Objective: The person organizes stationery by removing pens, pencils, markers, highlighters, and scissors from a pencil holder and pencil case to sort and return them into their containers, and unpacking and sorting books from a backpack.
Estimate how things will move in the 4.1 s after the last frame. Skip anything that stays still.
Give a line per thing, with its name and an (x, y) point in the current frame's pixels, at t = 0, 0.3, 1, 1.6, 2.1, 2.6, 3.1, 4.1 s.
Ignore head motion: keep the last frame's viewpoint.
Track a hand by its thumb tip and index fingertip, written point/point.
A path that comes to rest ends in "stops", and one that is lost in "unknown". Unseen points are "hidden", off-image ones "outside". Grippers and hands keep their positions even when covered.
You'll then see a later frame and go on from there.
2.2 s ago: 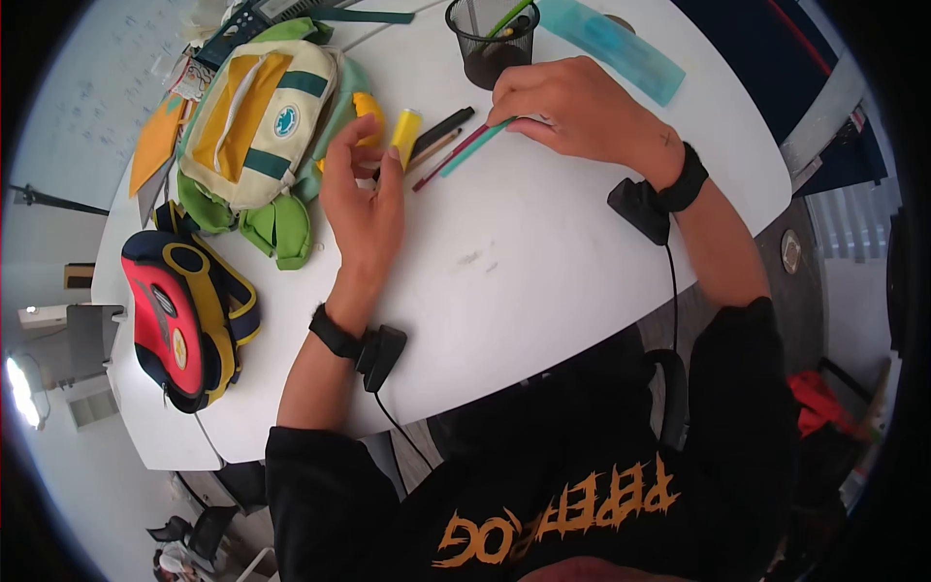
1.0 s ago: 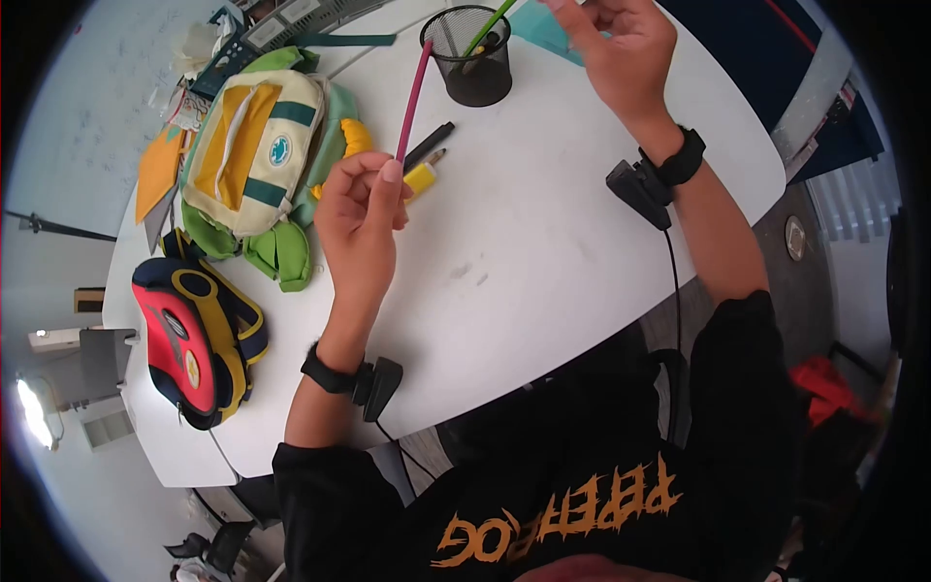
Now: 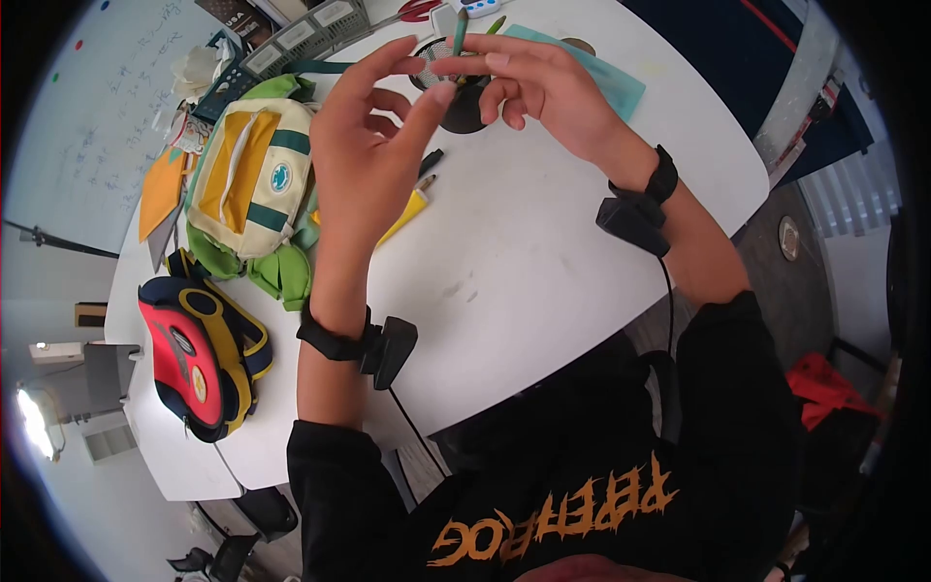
teal pencil: (460, 36) (444, 40) (411, 50) (461, 52) stops
magenta pencil: (423, 90) (432, 87) (450, 84) stops
black marker: (429, 162) (429, 162) (429, 162) (395, 191) (352, 24) (347, 10) (345, 17) outside
left hand: (441, 89)/(405, 42) (470, 57)/(456, 29) (410, 35)/(398, 32) (433, 160)/(420, 152) (319, 33)/(329, 33) (382, 42)/(383, 40) (373, 47)/(384, 42) (377, 39)/(395, 35)
right hand: (496, 55)/(454, 45) (483, 67)/(445, 42) (559, 17)/(535, 18) (541, 29)/(522, 33) (540, 30)/(521, 38) (535, 32)/(518, 42) (444, 203)/(465, 231) (415, 433)/(424, 446)

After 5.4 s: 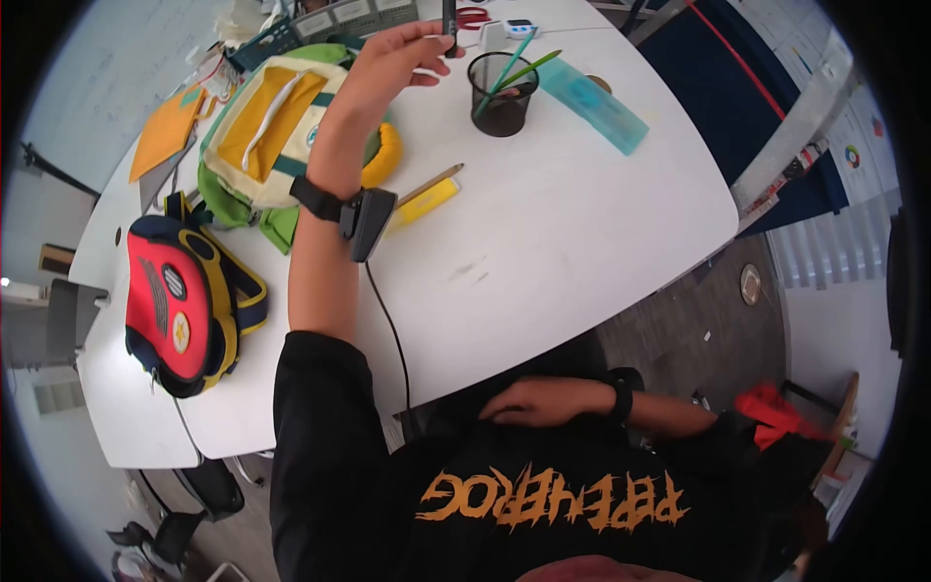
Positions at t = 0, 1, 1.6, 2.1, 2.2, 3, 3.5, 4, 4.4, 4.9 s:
black marker: (449, 20) (443, 35) (415, 38) (452, 47) (451, 50) (467, 51) (503, 85) stops
brown pencil: (428, 186) (428, 186) (428, 186) (428, 186) (428, 186) (428, 186) (428, 186) (429, 191) (403, 193) (422, 201)
yellow highlighter: (425, 204) (425, 204) (425, 204) (425, 204) (425, 204) (425, 204) (425, 204) (430, 203) (412, 203) (434, 229)
left hand: (447, 42)/(456, 34) (438, 50)/(448, 44) (417, 70)/(427, 63) (441, 83)/(453, 70) (441, 84)/(453, 71) (446, 78)/(455, 69) (477, 69)/(481, 72) (434, 218)/(415, 196) (423, 212)/(403, 208) (455, 215)/(449, 210)
right hand: (501, 425)/(485, 421) (404, 357)/(402, 382) (439, 326)/(430, 348) (438, 365)/(437, 381) (441, 359)/(438, 376) (464, 322)/(447, 325) (489, 294)/(468, 291) (456, 210)/(445, 215) (450, 191)/(457, 198) (444, 207)/(448, 208)

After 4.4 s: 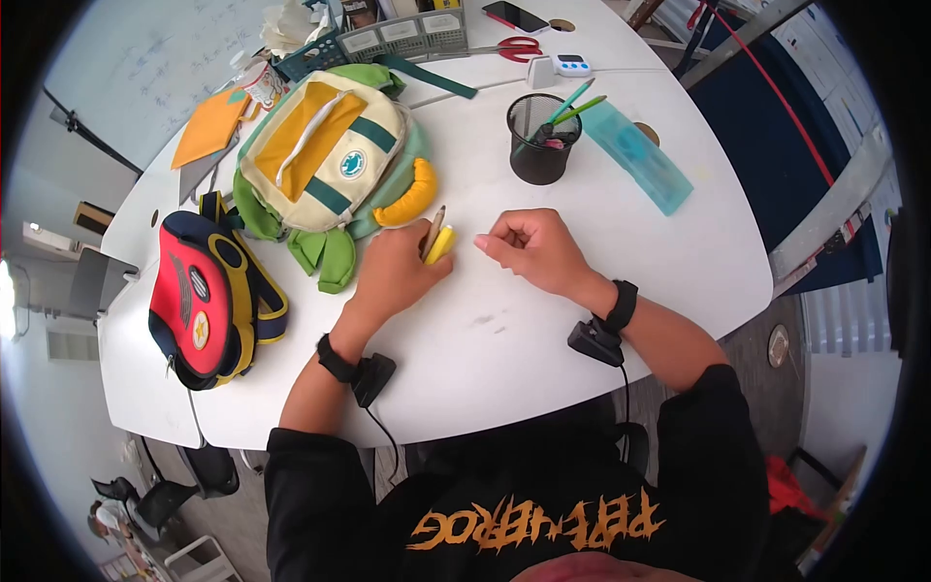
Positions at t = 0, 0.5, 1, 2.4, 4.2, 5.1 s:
brown pencil: (433, 233) (452, 247) (460, 257) (405, 207) (451, 226) (451, 226)
yellow highlighter: (439, 246) (459, 280) (492, 241) (454, 185) stops
black mesh pen holder: (543, 140) (543, 140) (543, 140) (465, 198) (443, 209) (439, 212)
left hand: (449, 257)/(430, 250) (480, 267)/(475, 259) (473, 263)/(470, 276) (400, 210)/(401, 186) unknown
right hand: (477, 242)/(484, 248) (469, 258)/(474, 258) (495, 225)/(502, 217) (506, 221)/(496, 176) (495, 223)/(493, 201) (494, 224)/(492, 208)

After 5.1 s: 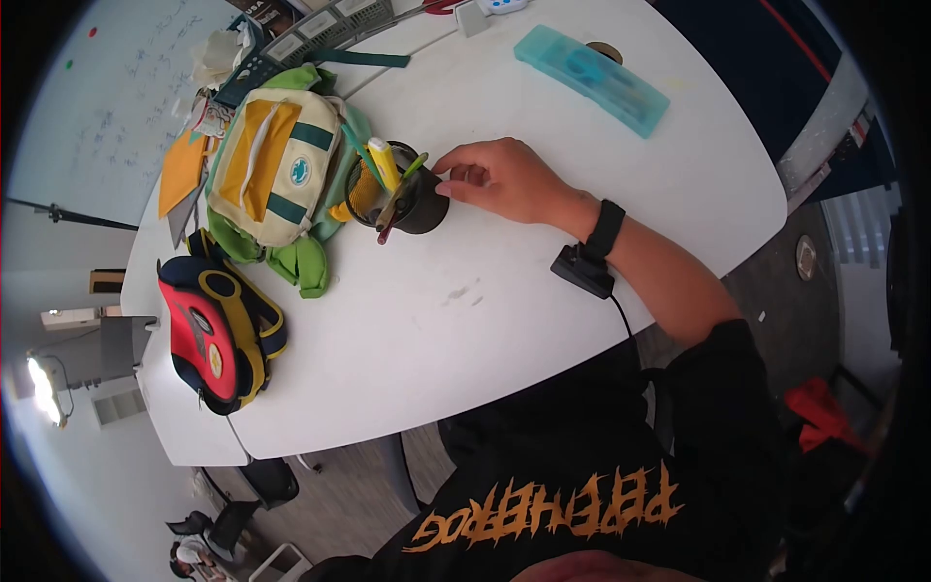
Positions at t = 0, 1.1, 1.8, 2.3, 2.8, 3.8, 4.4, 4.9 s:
right hand: (442, 194)/(440, 175) (444, 187)/(451, 177) (536, 422)/(533, 416) (549, 453)/(540, 441) (560, 440)/(561, 431) (611, 328)/(615, 322) (513, 64)/(507, 94) (463, 63)/(470, 84)

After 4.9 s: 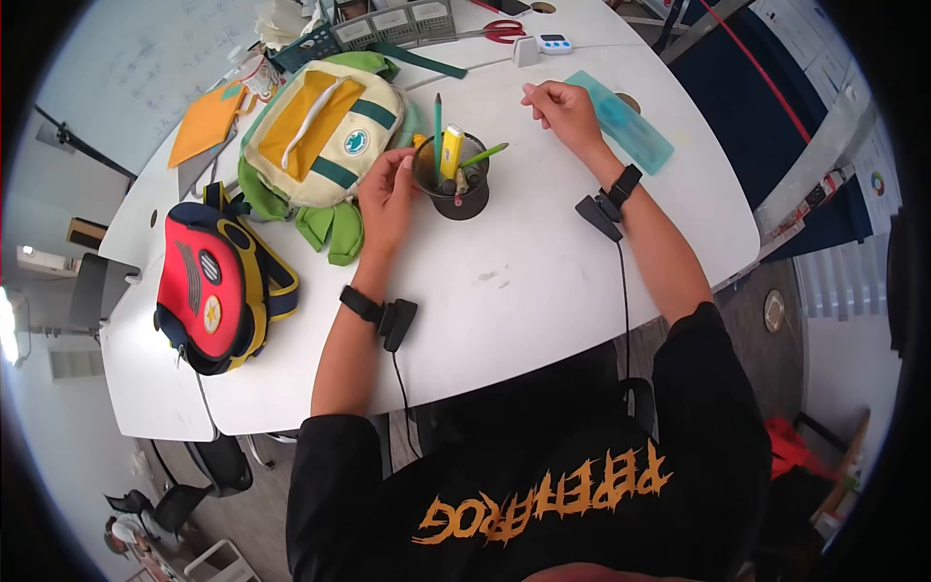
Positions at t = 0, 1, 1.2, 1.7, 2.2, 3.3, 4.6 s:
translucent blue pencil case: (620, 122) (620, 122) (620, 122) (620, 122) (609, 119) (624, 140) (586, 128)
left hand: (406, 159)/(412, 153) (368, 207)/(371, 194) (376, 215)/(367, 188) (454, 211)/(423, 158) (450, 214)/(417, 176) (444, 208)/(423, 183) (446, 209)/(430, 190)
right hand: (526, 87)/(524, 104) (509, 28)/(511, 43) (515, 34)/(518, 49) (627, 42)/(628, 51) (597, 129)/(603, 94) (577, 133)/(584, 109) (588, 139)/(590, 104)

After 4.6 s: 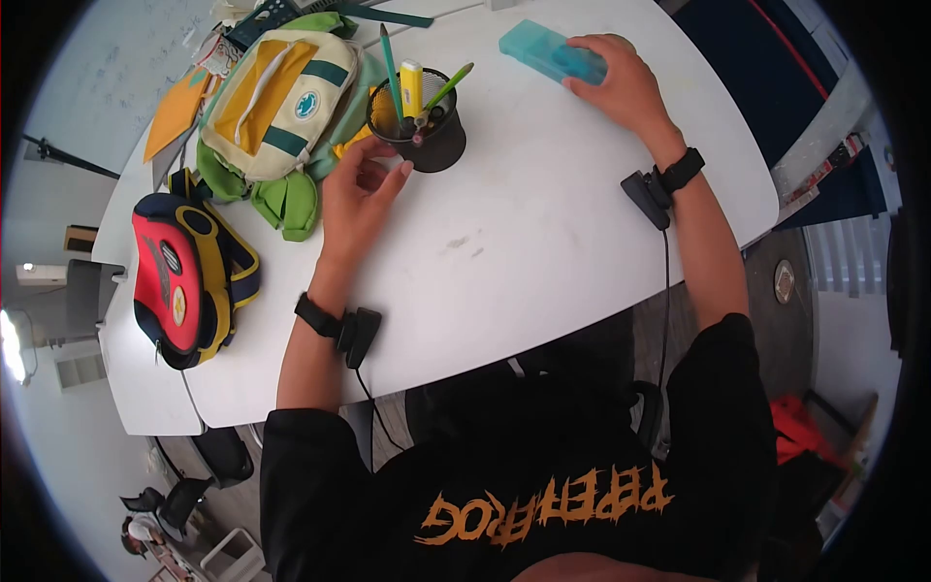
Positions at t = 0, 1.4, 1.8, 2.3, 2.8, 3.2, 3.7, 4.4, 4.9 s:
black mesh pen holder: (417, 124) (439, 77) (439, 77) (439, 77) (439, 77) (439, 77) (428, 53) (406, 51) (406, 51)
translucent blue pencil case: (567, 60) (477, 104) (459, 143) (451, 148) (476, 169) (498, 187) (477, 159) (482, 164) (485, 163)
left hand: (406, 169)/(388, 149) (394, 162)/(390, 129) (405, 179)/(383, 125) (429, 186)/(383, 138) (448, 214)/(423, 145) (458, 239)/(458, 151) (447, 208)/(423, 123) (443, 211)/(428, 124) (443, 207)/(431, 120)
right hand: (575, 81)/(575, 42) (575, 151)/(514, 79) (518, 175)/(481, 133) (518, 156)/(482, 142) (521, 125)/(481, 108) (500, 107)/(477, 78) (523, 90)/(521, 44) (499, 177)/(499, 130) (500, 189)/(504, 143)

